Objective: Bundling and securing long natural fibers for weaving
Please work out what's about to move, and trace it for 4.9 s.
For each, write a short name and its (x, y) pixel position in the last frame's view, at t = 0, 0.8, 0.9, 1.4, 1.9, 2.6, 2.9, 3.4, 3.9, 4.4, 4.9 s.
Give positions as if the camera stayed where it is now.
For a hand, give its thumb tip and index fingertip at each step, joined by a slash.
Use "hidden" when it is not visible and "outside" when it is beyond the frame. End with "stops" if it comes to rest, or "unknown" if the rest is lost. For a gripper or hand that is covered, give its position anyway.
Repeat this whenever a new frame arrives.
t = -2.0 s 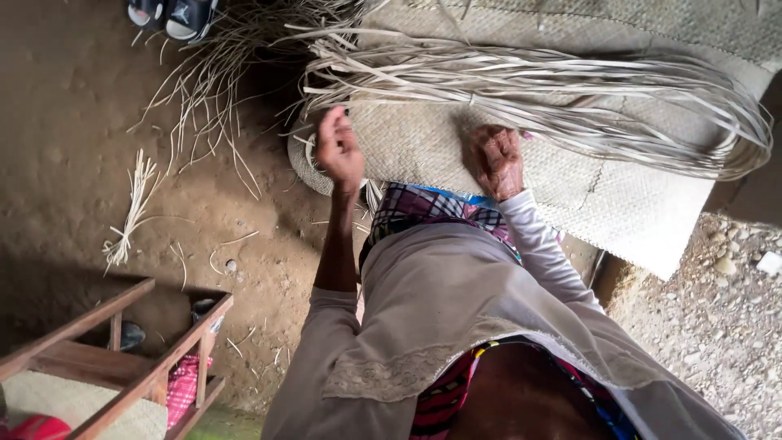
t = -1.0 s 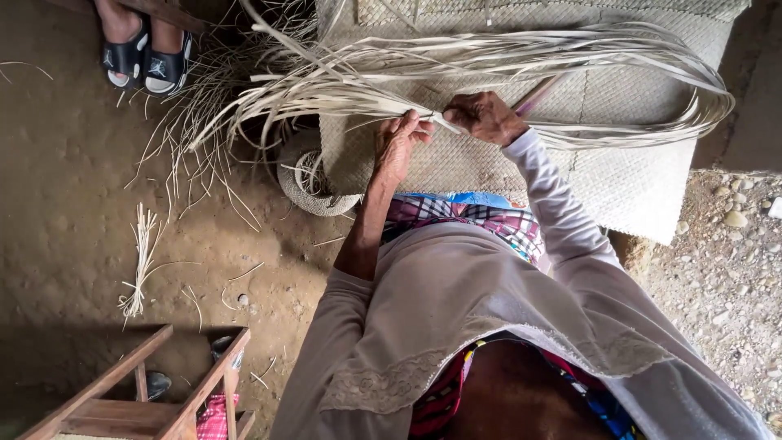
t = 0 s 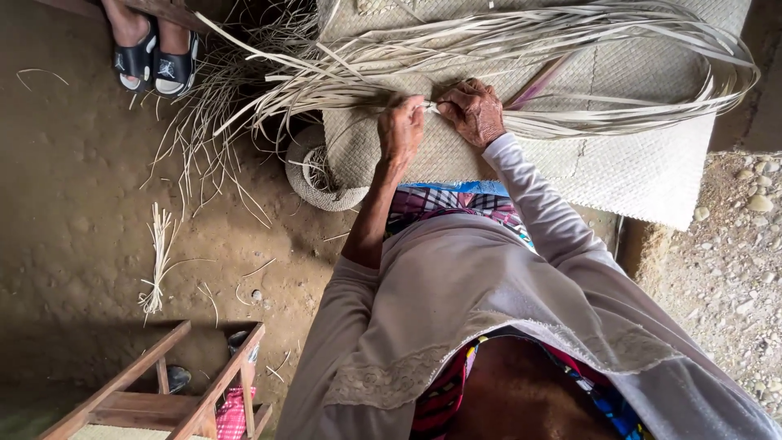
bundle of long pale fibers: (513, 123) (520, 126) (520, 125) (518, 128) (509, 122) (503, 122) (502, 122) (500, 128) (506, 127) (496, 127) (492, 128)
short fiber tie strip: (431, 108) (433, 116) (433, 113) (429, 113) (422, 116) (421, 115) (417, 117) (417, 118) (419, 122) (413, 122) (410, 118)
left hand: (420, 108)/(422, 99) (431, 127)/(421, 121) (429, 125)/(421, 119) (425, 119)/(419, 111) (426, 126)/(412, 115) (409, 120)/(412, 121) (407, 121)/(412, 120) (412, 126)/(415, 126) (408, 130)/(406, 127) (401, 134)/(394, 125) (391, 122)/(398, 123)
right hand: (436, 104)/(444, 103) (440, 108)/(448, 106) (443, 108)/(448, 103) (436, 108)/(433, 106) (435, 109)/(436, 113) (430, 105)/(430, 108) (429, 109)/(429, 109) (421, 119)/(421, 114) (427, 117)/(427, 115) (421, 114)/(420, 110) (420, 113)/(417, 108)

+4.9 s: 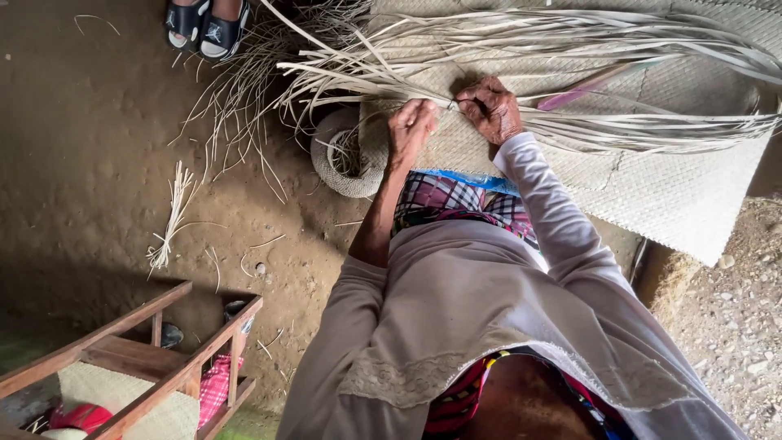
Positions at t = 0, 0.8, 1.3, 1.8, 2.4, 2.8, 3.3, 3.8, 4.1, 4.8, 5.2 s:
bundle of long pale fibers: (532, 125) (534, 126) (537, 129) (544, 136) (537, 133) (536, 134) (535, 136) (536, 131) (537, 127) (534, 134) (521, 135)
short fiber tie strip: (450, 105) (457, 109) (456, 114) (471, 102) (463, 99) (464, 108) (464, 107) (454, 108) (454, 112) (269, 117) (281, 147)
left hand: (431, 105)/(437, 108) (454, 121)/(448, 113) (451, 120)/(448, 118) (463, 113)/(459, 111) (456, 107)/(452, 106) (455, 113)/(456, 110) (459, 113)/(457, 113) (451, 101)/(449, 106) (450, 104)/(448, 112) (237, 105)/(251, 107) (285, 154)/(292, 158)
right hand: (460, 102)/(458, 96) (458, 115)/(457, 111) (457, 112)/(461, 113) (474, 93)/(474, 91) (464, 101)/(463, 95) (468, 101)/(464, 98) (468, 103)/(463, 97) (461, 112)/(463, 104) (461, 114)/(457, 108) (462, 116)/(449, 118) (451, 110)/(442, 111)

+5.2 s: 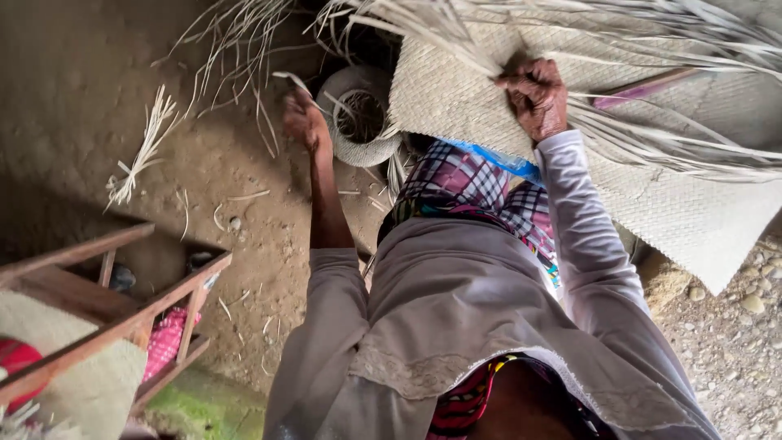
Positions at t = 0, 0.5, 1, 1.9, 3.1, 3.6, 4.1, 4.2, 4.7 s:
bundle of long pale fibers: (580, 120) (578, 124) (534, 104) (547, 112) (570, 61) (584, 53) (600, 44) (596, 14) (581, 82)
left hand: (300, 92)/(306, 100) (404, 168)/(395, 177) (519, 137)/(540, 81) (548, 108)/(584, 36) unknown
right hand: (508, 76)/(499, 75) (525, 102)/(524, 79) (668, 138)/(684, 121) (615, 25)/outside (583, 41)/(597, 51) (596, 92)/(624, 33) (498, 42)/outside (459, 50)/outside (418, 35)/(414, 14)

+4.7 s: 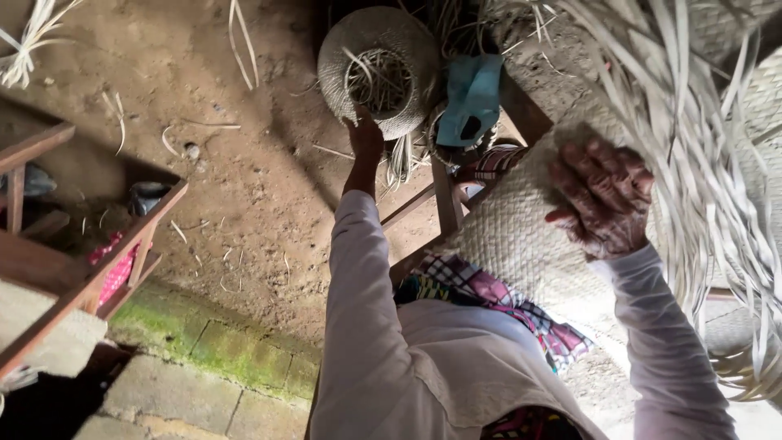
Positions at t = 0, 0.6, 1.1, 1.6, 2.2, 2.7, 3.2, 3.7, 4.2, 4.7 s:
bundle of long pale fibers: (678, 141) (678, 141) (678, 141) (678, 141) (678, 141) (633, 151) (631, 122) (618, 102) (641, 81) (693, 40)
flat pale fiber strip: (358, 65) (358, 65) (388, 130) (490, 164) (670, 286) outside outside (761, 385) outside (704, 374)
left hand: (378, 139)/(369, 128) (374, 124)/(362, 114) (392, 130)/(393, 126) (471, 234)/(464, 206) (582, 337)/(589, 327) (619, 338)/(725, 357) (650, 270)/outside (664, 239)/(727, 224) (710, 223)/(729, 229) outside
right hand: (548, 216)/(551, 163) (563, 189)/(565, 159) (578, 209)/(581, 162) (578, 246)/(585, 201) (664, 327)/(634, 322) outside (762, 366)/outside (767, 361)/(780, 375) outside (705, 383)/(704, 378)

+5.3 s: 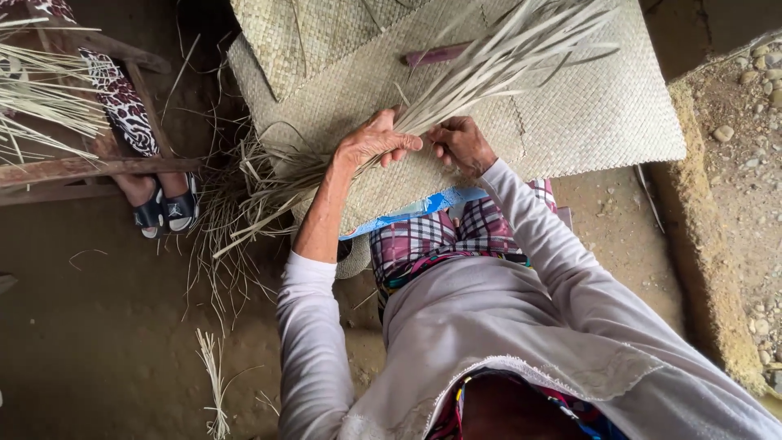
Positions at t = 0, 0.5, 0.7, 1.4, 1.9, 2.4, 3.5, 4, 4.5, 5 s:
bundle of long pale fibers: (415, 120) (418, 133) (416, 124) (429, 123) (439, 124) (440, 123) (435, 123) (428, 126) stops
flat pale fiber strip: (409, 104) (400, 96) (406, 95) (412, 108) (423, 130) (412, 109) (417, 105) (420, 118) (418, 118) (415, 125)
left hand: (424, 146)/(412, 130) (426, 156)/(409, 141) (424, 145)/(407, 142) (437, 144)/(421, 138) (429, 132)/(424, 135) (423, 132)/(425, 131) (423, 124)/(417, 102) (416, 123)/(418, 122) (417, 123)/(409, 131) (404, 130)/(414, 129)
right hand: (430, 137)/(429, 140) (426, 133)/(422, 131) (433, 143)/(432, 149) (418, 104)/(423, 101) (423, 109)/(427, 104) (407, 111)/(408, 88) (422, 126)/(422, 113) (427, 122)/(418, 119) (431, 121)/(415, 109) (416, 123)/(407, 124)

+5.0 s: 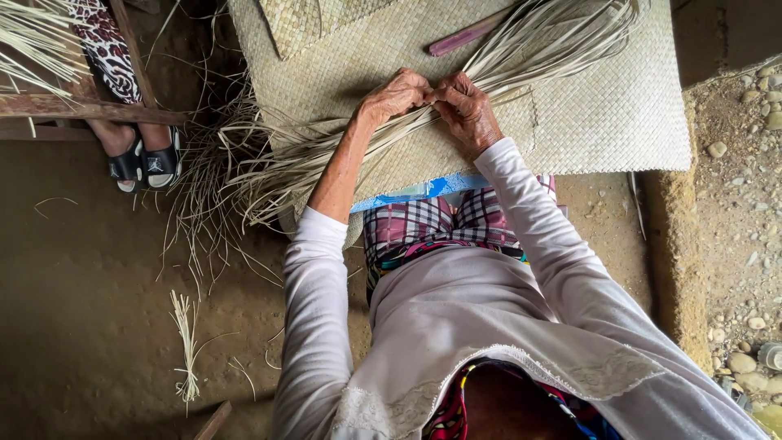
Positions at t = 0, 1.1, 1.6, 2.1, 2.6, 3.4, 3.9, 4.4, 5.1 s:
bundle of long pale fibers: (434, 108) (438, 109) (438, 110) (440, 115) (452, 104) (449, 107) (446, 110) (442, 108) (457, 102)
flat pale fiber strip: (433, 100) (439, 103) (441, 97) (428, 98) (445, 99) (440, 93) (442, 105) (436, 100) (446, 113)
left hand: (418, 104)/(429, 104) (426, 102)/(435, 102) (445, 96)/(442, 97) (421, 67)/(411, 69) (436, 103)/(433, 112) (435, 94)/(434, 88) (442, 111)/(446, 112) (440, 96)/(447, 93) (451, 102)/(451, 110)
right hand: (435, 98)/(426, 98) (437, 100)/(431, 100) (445, 111)/(443, 115) (461, 128)/(449, 130) (451, 112)/(452, 111) (452, 104)/(452, 104) (450, 100)/(453, 96) (448, 105)/(448, 104) (446, 106)/(453, 106)

